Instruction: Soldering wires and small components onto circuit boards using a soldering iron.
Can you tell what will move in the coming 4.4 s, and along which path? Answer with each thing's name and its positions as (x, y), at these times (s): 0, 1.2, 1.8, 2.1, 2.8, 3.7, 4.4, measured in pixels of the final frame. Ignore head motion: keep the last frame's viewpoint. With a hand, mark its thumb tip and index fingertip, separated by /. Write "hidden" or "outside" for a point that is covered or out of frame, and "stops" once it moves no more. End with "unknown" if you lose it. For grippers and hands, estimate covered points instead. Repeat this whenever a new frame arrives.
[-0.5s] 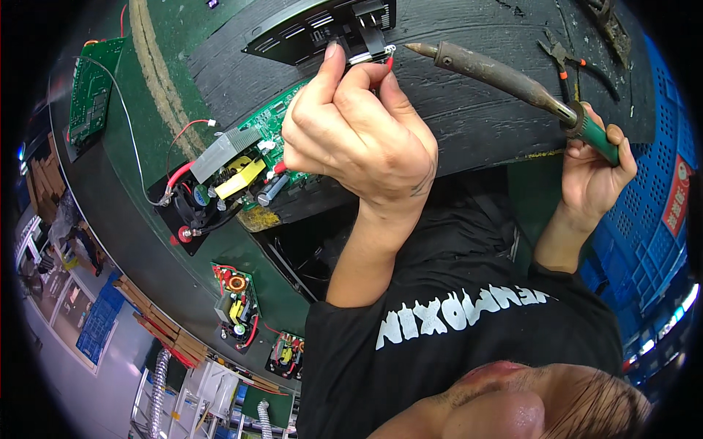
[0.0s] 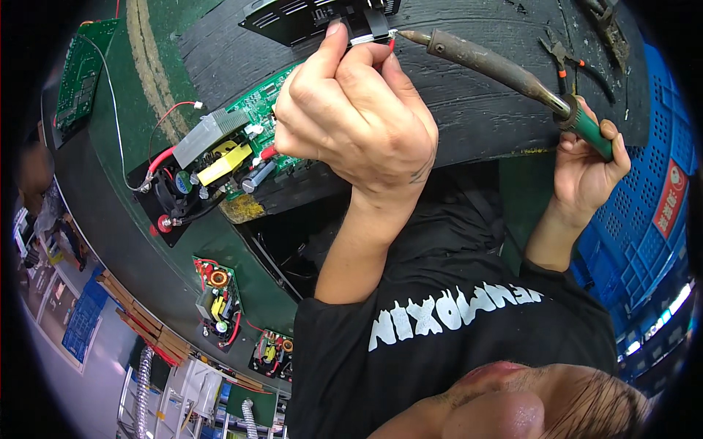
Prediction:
green-handled soldering iron: (521, 83) (515, 84) (515, 85) (515, 86) (520, 84) (530, 86) (545, 101)
green circuit board with black end panels: (233, 143) (232, 143) (232, 144) (231, 144) (231, 142) (232, 142) (210, 162)
left hand: (386, 57)/(374, 53) (386, 60)/(375, 54) (387, 56)/(368, 55) (386, 54)/(367, 53) (385, 57)/(370, 53) (385, 57)/(370, 54) (353, 71)/(337, 59)
right hand: (620, 141)/(608, 128) (619, 141)/(605, 131) (618, 141)/(602, 131) (621, 143)/(605, 136) (621, 144)/(608, 140) (627, 151)/(614, 142) (627, 171)/(618, 163)

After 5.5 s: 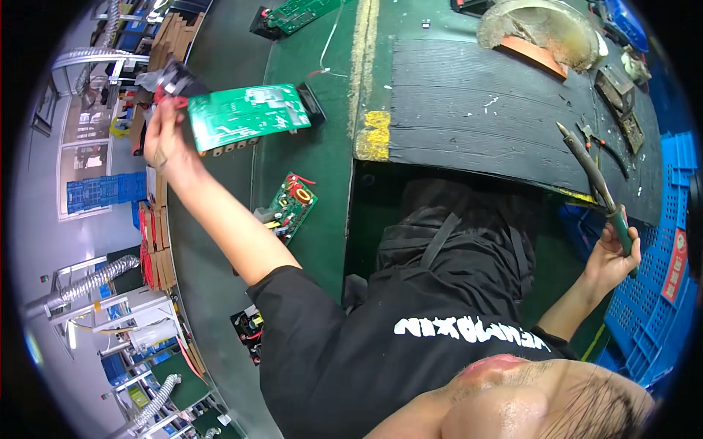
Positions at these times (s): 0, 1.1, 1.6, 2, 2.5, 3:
green-handled soldering iron: (598, 182) (577, 159) (585, 170) (588, 185) stops
green circuit board with black end panels: (244, 114) (219, 152) (248, 144) stops
black vented end panel with sockets: (470, 5) (470, 5) (470, 5) outside (469, 73) (479, 62)
left hand: (169, 99)/(169, 96) (216, 119)/(207, 118) (437, 19)/outside (439, 2)/outside (463, 73)/(475, 58) (454, 57)/(454, 39)
right hand: (637, 243)/(631, 229) (625, 206)/(617, 194) (629, 218)/(622, 207) (630, 238)/(623, 228) (633, 241)/(625, 229) (633, 246)/(626, 233)

